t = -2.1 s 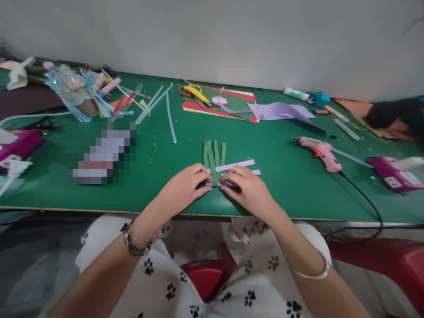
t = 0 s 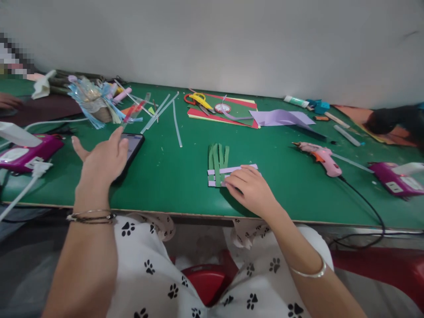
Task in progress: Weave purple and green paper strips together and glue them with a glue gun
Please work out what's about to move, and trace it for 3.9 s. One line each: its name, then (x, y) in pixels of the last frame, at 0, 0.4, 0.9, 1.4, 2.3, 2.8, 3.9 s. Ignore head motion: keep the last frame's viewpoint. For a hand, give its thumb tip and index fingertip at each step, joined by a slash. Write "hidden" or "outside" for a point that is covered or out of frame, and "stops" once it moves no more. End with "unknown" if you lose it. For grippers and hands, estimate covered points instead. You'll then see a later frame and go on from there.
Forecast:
left hand: (127, 139)/(124, 128) (207, 175)/(208, 169) (215, 188)/(212, 176) (216, 189)/(212, 178) (213, 185)/(210, 182) (214, 184)/(210, 168) (223, 192)/(224, 170)
right hand: (227, 183)/(225, 187) (239, 179)/(235, 178) (228, 186)/(228, 179) (227, 186)/(229, 181) (223, 187)/(227, 181) (225, 184)/(226, 168) (227, 185)/(227, 172)

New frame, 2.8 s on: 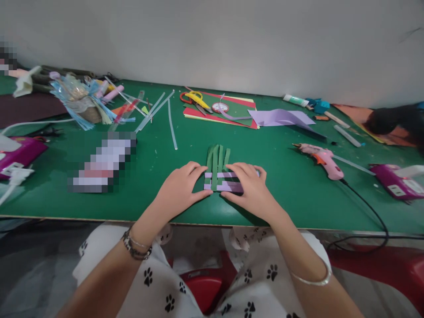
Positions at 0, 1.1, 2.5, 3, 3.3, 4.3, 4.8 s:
left hand: (211, 189)/(206, 172) (220, 199)/(221, 174) (224, 219)/(224, 188) unknown
right hand: (223, 189)/(224, 171) (224, 191)/(224, 176) (220, 149)/(217, 149) (216, 154)/(216, 157) (221, 170)/(219, 169) (223, 165)/(229, 167) (229, 163)/(236, 165)

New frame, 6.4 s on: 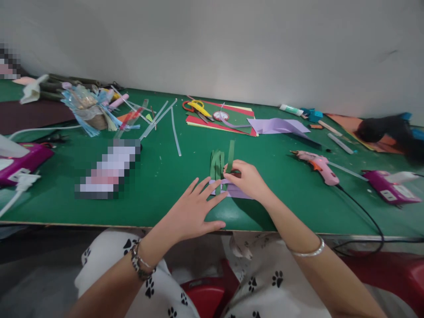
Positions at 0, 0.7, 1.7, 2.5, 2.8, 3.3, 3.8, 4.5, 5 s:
left hand: (226, 224)/(226, 195) (226, 224)/(226, 194) (227, 224)/(225, 189) (219, 194)/(220, 176) (219, 195)/(219, 177) (218, 194)/(220, 177) (214, 193)/(218, 177) (218, 220)/(220, 193) (128, 146)/(131, 131)
right hand: (224, 174)/(227, 178) (225, 177)/(228, 179) (223, 163)/(224, 155) (227, 194)/(222, 184) (227, 193)/(220, 181) (226, 196)/(220, 181) (224, 194)/(221, 187) (224, 193)/(221, 186) (229, 198)/(222, 189)

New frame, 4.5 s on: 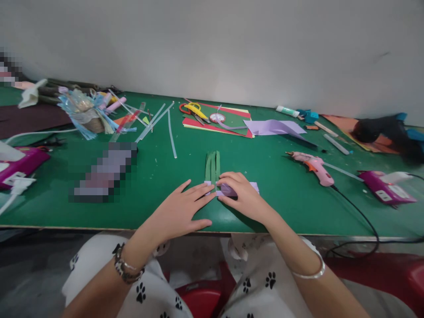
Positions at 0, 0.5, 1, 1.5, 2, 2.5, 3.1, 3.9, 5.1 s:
pink hot glue gun: (316, 165) (316, 165) (316, 165) (316, 165) (316, 165) (316, 165) (316, 165) (316, 165) (270, 170)
left hand: (212, 222)/(216, 195) (122, 149)/(126, 135) (213, 205)/(215, 188) (213, 217)/(213, 194) (217, 226)/(215, 193) (223, 226)/(216, 198) (219, 210)/(214, 187) (203, 183)/(203, 187) (200, 185)/(207, 186)
right hand: (219, 195)/(216, 188) (224, 199)/(217, 191) (223, 198)/(217, 191) (224, 194)/(216, 185) (235, 193)/(231, 187) (237, 193)/(231, 187) (218, 178)/(213, 184) (278, 159)/(274, 159) (269, 184)/(275, 177)

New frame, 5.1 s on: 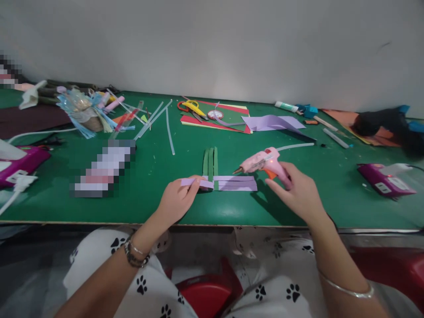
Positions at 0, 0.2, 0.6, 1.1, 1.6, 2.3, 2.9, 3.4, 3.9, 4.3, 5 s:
pink hot glue gun: (266, 163) (252, 169) (246, 171) (246, 171) (248, 171) (283, 159) (308, 168) (312, 171) stops
left hand: (198, 180)/(205, 182) (197, 179)/(204, 181) (198, 180)/(204, 183) (199, 180)/(206, 183) (198, 180)/(207, 183) (202, 182)/(206, 188) (211, 190)/(213, 191) stops
right hand: (266, 178)/(272, 171) (256, 183)/(261, 173) (253, 185)/(255, 175) (254, 182)/(255, 175) (255, 182)/(258, 174) (281, 173)/(288, 168) (282, 171)/(280, 164) (219, 205)/(214, 189) (219, 207)/(214, 190) (232, 196)/(228, 188) (221, 206)/(214, 189)

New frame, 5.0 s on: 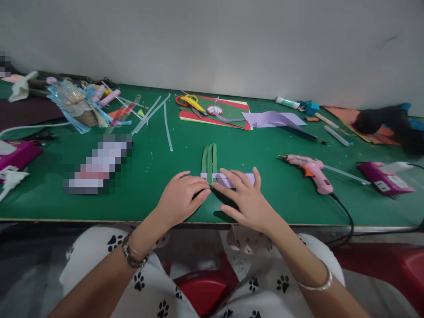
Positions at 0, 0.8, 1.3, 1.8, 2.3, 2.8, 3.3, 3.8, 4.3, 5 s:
left hand: (209, 188)/(211, 191) (214, 195)/(214, 190) stops
right hand: (220, 204)/(212, 186) (226, 200)/(219, 191) (226, 197)/(220, 190) (227, 194)/(222, 188) (221, 198)/(217, 183) (228, 194)/(222, 183) (224, 198)/(218, 184) (225, 198)/(218, 185) (220, 204)/(212, 186) (220, 201)/(215, 189)

